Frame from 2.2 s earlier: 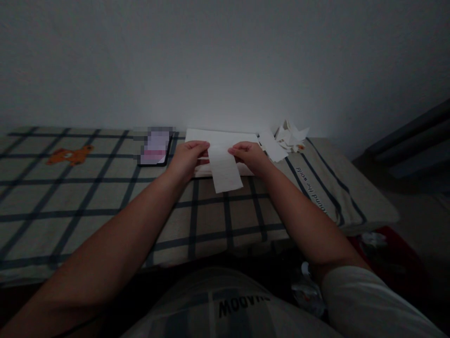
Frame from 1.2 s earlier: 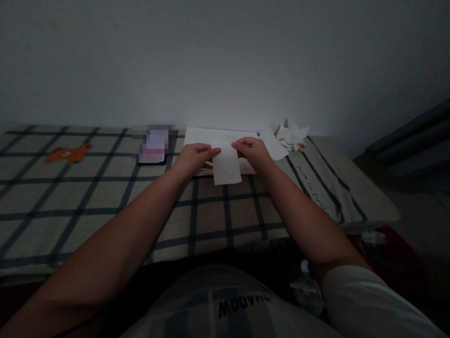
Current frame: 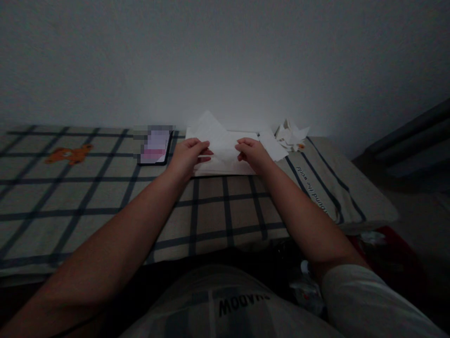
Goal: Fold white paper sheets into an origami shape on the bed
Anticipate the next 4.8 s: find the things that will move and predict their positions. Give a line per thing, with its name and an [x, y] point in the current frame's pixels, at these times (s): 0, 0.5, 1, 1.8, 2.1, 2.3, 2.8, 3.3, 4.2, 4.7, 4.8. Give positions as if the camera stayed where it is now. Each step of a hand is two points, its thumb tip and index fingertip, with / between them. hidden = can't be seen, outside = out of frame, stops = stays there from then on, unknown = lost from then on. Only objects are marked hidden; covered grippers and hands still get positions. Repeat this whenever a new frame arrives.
small white paper sheet: [219, 138] [221, 139] [220, 136] [212, 176] [214, 172] [214, 167] [219, 174] stops
left hand: [211, 143]/[203, 149] [207, 142]/[205, 141] [206, 143]/[205, 137] [228, 156]/[228, 169] [230, 161]/[226, 169] [224, 155]/[221, 161] [227, 151]/[220, 163] [224, 150]/[220, 156] [225, 155]/[217, 158] [222, 151]/[220, 156] [223, 152]/[220, 157]
right hand: [235, 147]/[236, 147] [237, 142]/[242, 146] [238, 140]/[243, 143] [232, 157]/[227, 156] [230, 150]/[223, 147] [232, 140]/[230, 151] [225, 154]/[231, 160] [226, 152]/[230, 157] stops

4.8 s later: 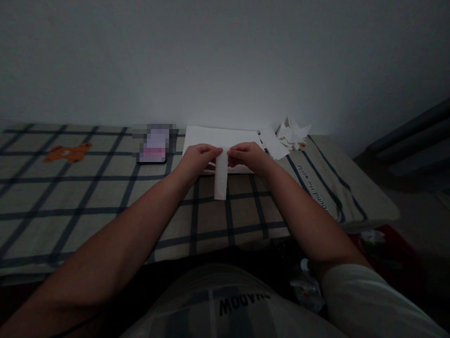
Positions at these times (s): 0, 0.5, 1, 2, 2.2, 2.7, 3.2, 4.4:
small white paper sheet: [221, 174] [222, 174] [224, 172] [225, 167] [223, 167] [223, 166] [223, 161] [222, 152]

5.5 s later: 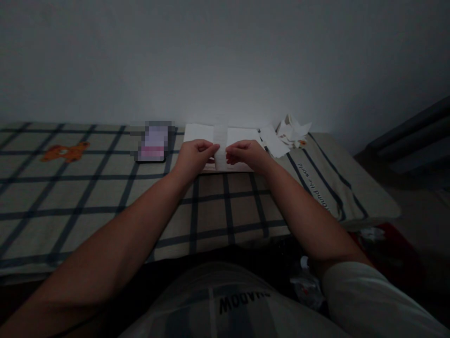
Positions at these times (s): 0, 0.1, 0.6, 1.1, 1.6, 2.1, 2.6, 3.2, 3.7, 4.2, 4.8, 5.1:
small white paper sheet: [220, 144] [220, 143] [225, 138] [223, 138] [221, 133] [224, 129] [225, 128] [230, 124] [221, 135] [226, 141] [222, 145] [221, 149]

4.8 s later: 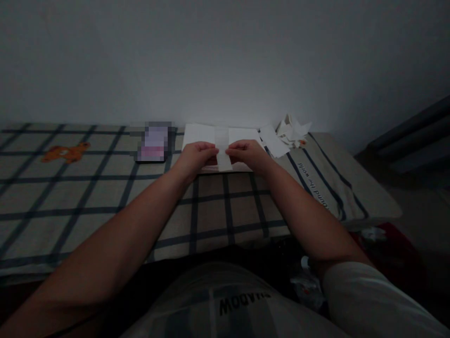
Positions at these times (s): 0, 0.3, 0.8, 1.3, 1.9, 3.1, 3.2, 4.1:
small white paper sheet: [222, 145] [221, 149] [223, 155] [222, 158] [223, 163] [225, 168] [225, 167] [222, 156]
left hand: [219, 151]/[217, 151] [221, 147]/[218, 151] [222, 153]/[218, 154] [221, 151]/[219, 153] [221, 150]/[217, 149] [220, 144]/[219, 144] [221, 147]/[220, 145] [220, 150]/[217, 141]

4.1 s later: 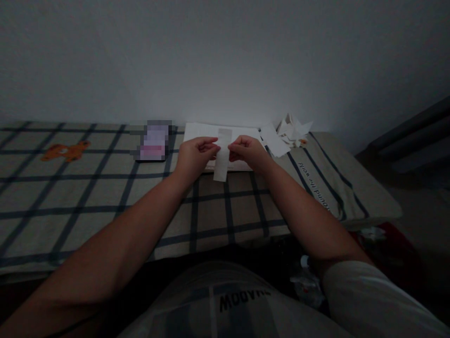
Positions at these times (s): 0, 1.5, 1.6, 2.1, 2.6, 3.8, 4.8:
small white paper sheet: [222, 155] [222, 150] [222, 150] [223, 149] [224, 149] [223, 137] [220, 164]
left hand: [221, 149]/[218, 141] [215, 147]/[222, 141] [215, 147]/[222, 139] [213, 147]/[219, 136] [212, 147]/[216, 136] [199, 135]/[201, 125] [227, 159]/[227, 161]
right hand: [227, 147]/[233, 148] [228, 145]/[233, 150] [229, 145]/[233, 150] [229, 144]/[233, 149] [231, 144]/[234, 148] [237, 140]/[245, 142] [233, 139]/[228, 135]

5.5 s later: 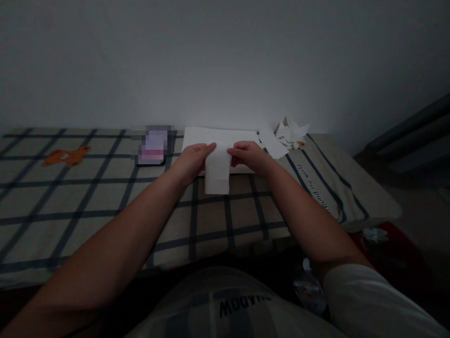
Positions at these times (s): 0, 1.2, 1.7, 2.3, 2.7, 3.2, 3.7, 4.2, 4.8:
small white paper sheet: [219, 166] [222, 165] [221, 165] [221, 166] [222, 167] [220, 167] [219, 167] [220, 167] [226, 161]
left hand: [218, 145]/[215, 155] [219, 147]/[221, 148] [218, 150]/[219, 150] [219, 149]/[219, 150] [219, 146]/[218, 151] [218, 147]/[217, 151] [218, 146]/[217, 152] [217, 145]/[214, 153] [209, 139]/[209, 144]

